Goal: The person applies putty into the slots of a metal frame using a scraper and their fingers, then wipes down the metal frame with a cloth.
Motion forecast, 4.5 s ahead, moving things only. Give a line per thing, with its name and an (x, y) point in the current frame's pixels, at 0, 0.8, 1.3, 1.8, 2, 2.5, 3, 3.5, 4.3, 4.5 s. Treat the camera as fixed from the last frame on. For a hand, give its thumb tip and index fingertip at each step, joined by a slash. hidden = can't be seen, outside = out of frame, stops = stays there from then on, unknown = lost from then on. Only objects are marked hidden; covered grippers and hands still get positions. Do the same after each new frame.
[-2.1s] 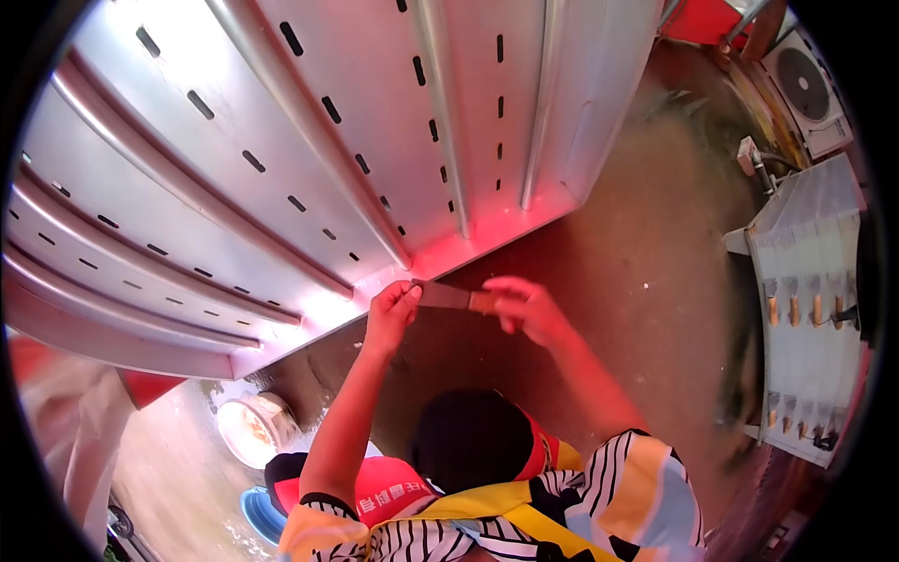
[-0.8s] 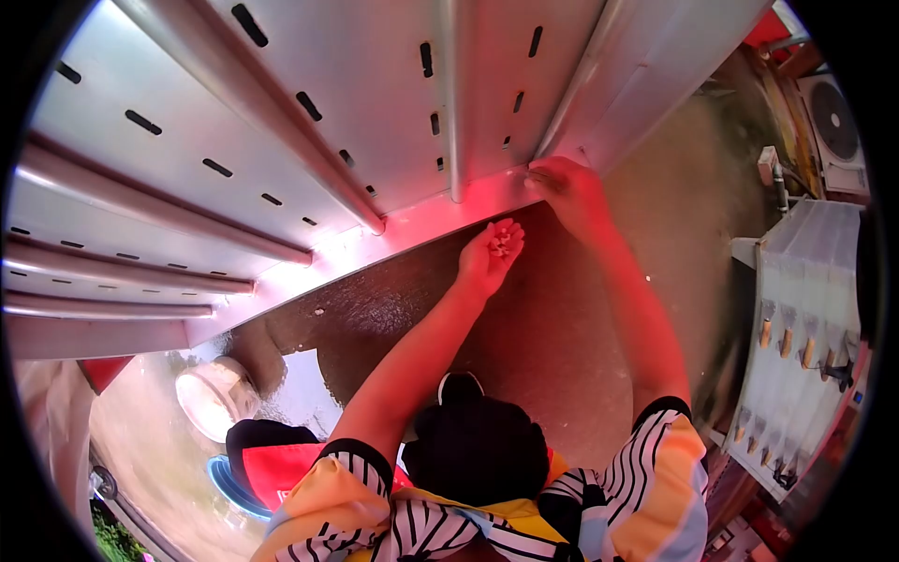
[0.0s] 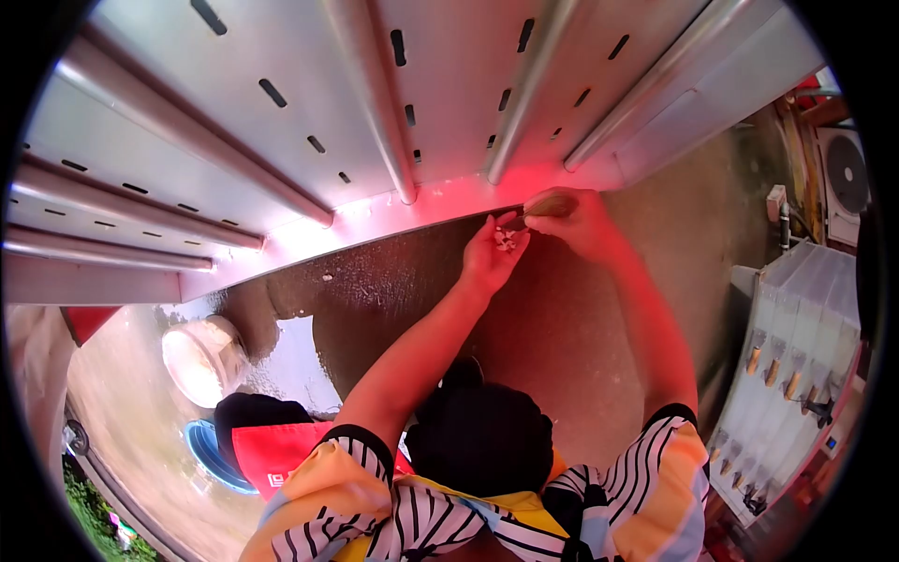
scraper with wooden handle: (542, 207) (441, 200) (432, 222) (369, 211) (340, 212) (325, 229) (324, 244) (296, 261) (269, 250) (266, 248)
handful of white putty bits: (504, 239) (437, 245) (430, 253) (381, 261) (363, 264) (358, 260) (357, 263) hidden hidden hidden
left hand: (489, 215)/(511, 213) (420, 229)/(436, 224) (414, 236)/(430, 228) (368, 254)/(378, 253) (349, 251)/(359, 248) (343, 250)/(352, 245) (340, 253)/(352, 246) (307, 267)/(312, 269) (294, 271)/(303, 278) (293, 272)/(305, 270)
right hand: (534, 222)/(532, 214) (433, 213)/(435, 199) (428, 223)/(434, 217) (360, 215)/(364, 201) (329, 222)/(335, 205) (321, 235)/(321, 220) (318, 253)/(320, 237) (286, 255)/(296, 249) (267, 255)/(265, 241) (264, 253)/(265, 240)

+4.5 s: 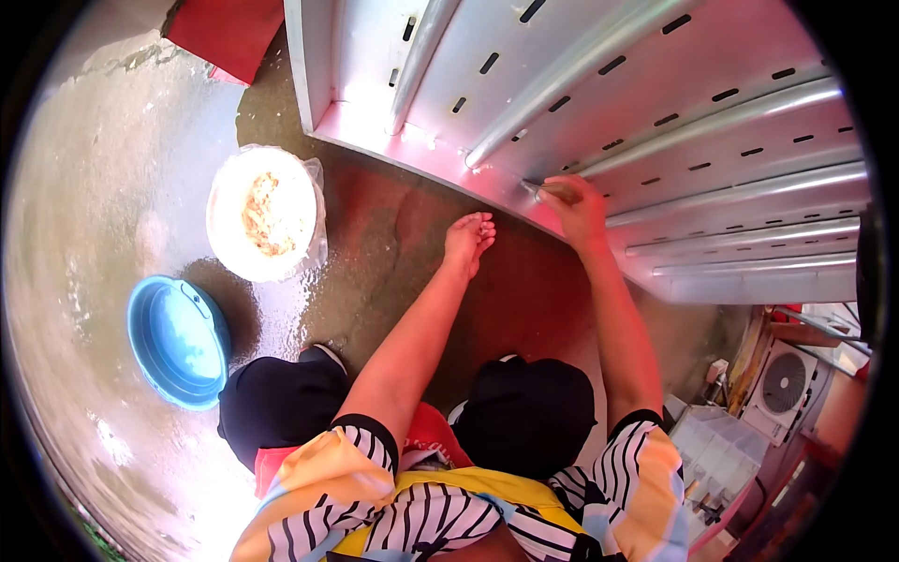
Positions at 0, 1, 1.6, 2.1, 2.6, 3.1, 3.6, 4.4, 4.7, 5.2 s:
scraper with wooden handle: (548, 190) (516, 160) (500, 178) (496, 178) (520, 189) (506, 162) (435, 122) (457, 138) (464, 146) (455, 152)
handful of white putty bits: hidden (457, 208) (450, 203) (451, 208) (410, 232) hidden hidden hidden hidden hidden
left hand: (478, 210)/(489, 217) (434, 194)/(456, 193) (426, 186)/(444, 187) (428, 190)/(448, 189) (442, 228)/(424, 241) (276, 188)/(264, 177) (373, 185)/(389, 200) (387, 168)/(405, 171) (398, 181)/(417, 184) (399, 185)/(419, 189)
right hand: (545, 192)/(550, 183) (502, 162)/(510, 154) (491, 182)/(495, 172) (484, 180)/(490, 172) (534, 188)/(528, 174) (505, 165)/(509, 158) (424, 126)/(439, 121) (455, 144)/(457, 129) (464, 155)/(465, 140) (461, 154)/(463, 140)

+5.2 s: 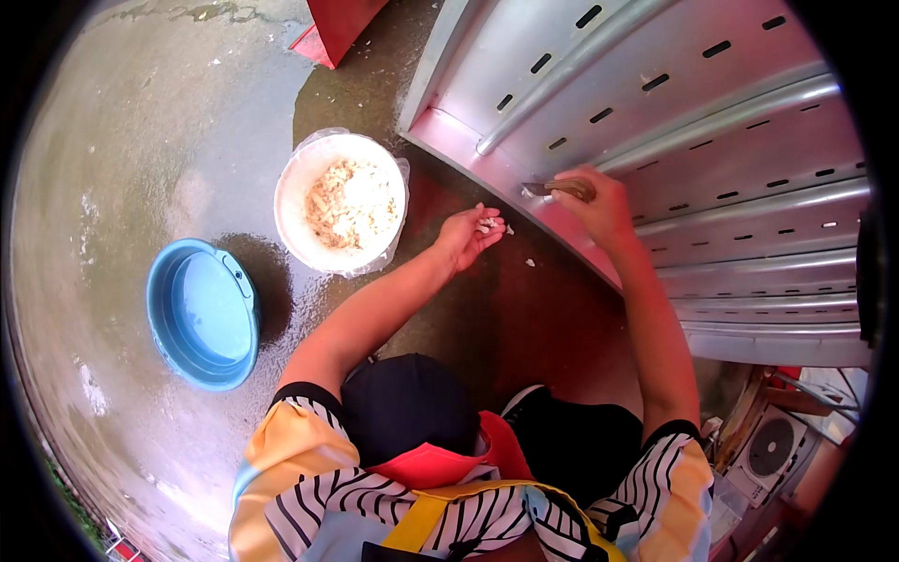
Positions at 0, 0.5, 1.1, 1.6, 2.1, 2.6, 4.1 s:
scraper with wooden handle: (556, 188) (547, 200) (550, 190) (573, 210) (381, 258) (369, 214) (350, 218)
left hand: (479, 204)/(497, 213) (489, 205)/(502, 210) (496, 234)/(499, 242) (461, 224)/(471, 226) (268, 211)/(338, 191) (321, 222)/(328, 210) (337, 210)/(329, 206)
right hand: (562, 191)/(565, 179) (556, 193)/(553, 190) (554, 193)/(556, 181) (585, 225)/(582, 202) (394, 295)/(366, 270) (388, 255)/(359, 220) unknown

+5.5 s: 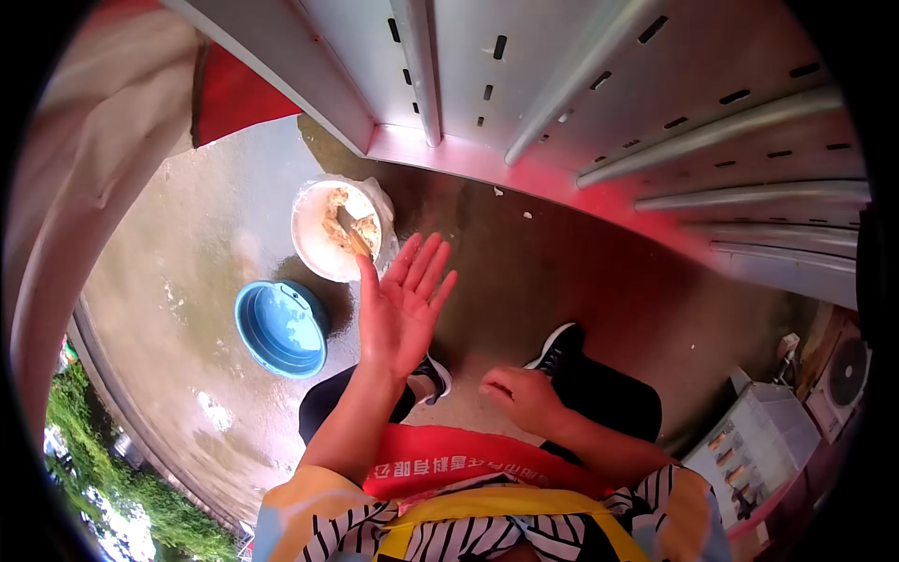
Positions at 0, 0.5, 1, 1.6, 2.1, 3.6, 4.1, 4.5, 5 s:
left hand: (356, 258)/(422, 238) (473, 365)/(516, 350) unknown
right hand: (485, 391)/(486, 385) (485, 476)/(494, 427) unknown

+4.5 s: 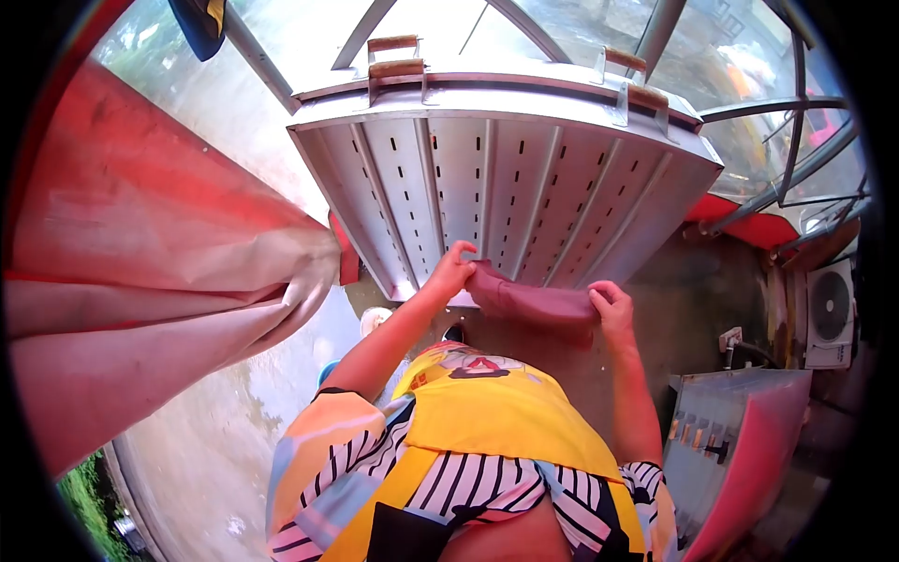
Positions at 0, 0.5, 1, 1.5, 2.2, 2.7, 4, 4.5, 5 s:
maroon cloth: (534, 305) (512, 301) (495, 284) (496, 282) (498, 246) (476, 202) (459, 160) (466, 194) (473, 203)
left hand: (475, 267)/(475, 247) (432, 292)/(435, 290) (447, 273)/(447, 260) (449, 291)/(453, 275) (504, 257)/(497, 227) (472, 195)/(467, 179) (450, 151)/(449, 135) (467, 203)/(472, 196) (476, 195)/(478, 181)
right hand: (587, 296)/(592, 285) (590, 314)/(589, 306) (543, 298)/(549, 277) (541, 302)/(546, 294) (514, 239)/(500, 231) (574, 330)/(571, 332) (571, 362)/(573, 362) (571, 379)/(573, 379) (571, 358)/(571, 358)

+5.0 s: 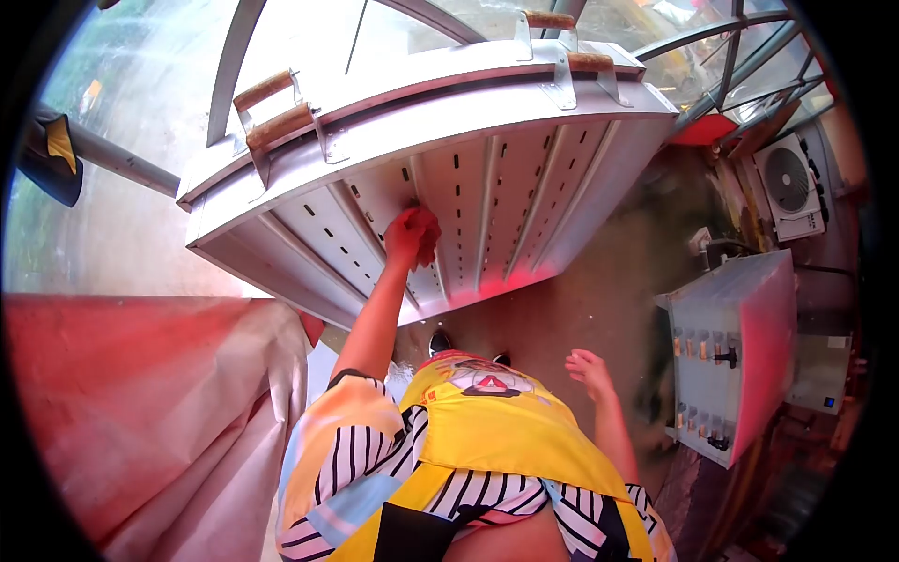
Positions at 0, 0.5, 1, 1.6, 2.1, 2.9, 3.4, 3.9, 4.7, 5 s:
maroon cloth: (419, 233) (390, 203) (462, 291) (505, 219) (527, 159) (549, 147) (508, 195) (521, 203) (585, 183) (587, 146)
left hand: (419, 227)/(416, 210) (393, 211)/(388, 197) (462, 277)/(456, 265) (424, 356)/(418, 350) (428, 340)/(426, 334) (434, 345)/(430, 338) (418, 363)/(416, 358) (424, 358)/(422, 354) (449, 335)/(444, 330) (481, 418)/(477, 401)
right hand: (574, 356)/(572, 353) (554, 354)/(555, 350) (524, 298)/(522, 277) (507, 202)/(502, 200) (521, 170)/(520, 154) (542, 149)/(551, 129) (517, 188)/(510, 183) (518, 197)/(526, 184) (586, 182)/(592, 166) (577, 154)/(589, 132)

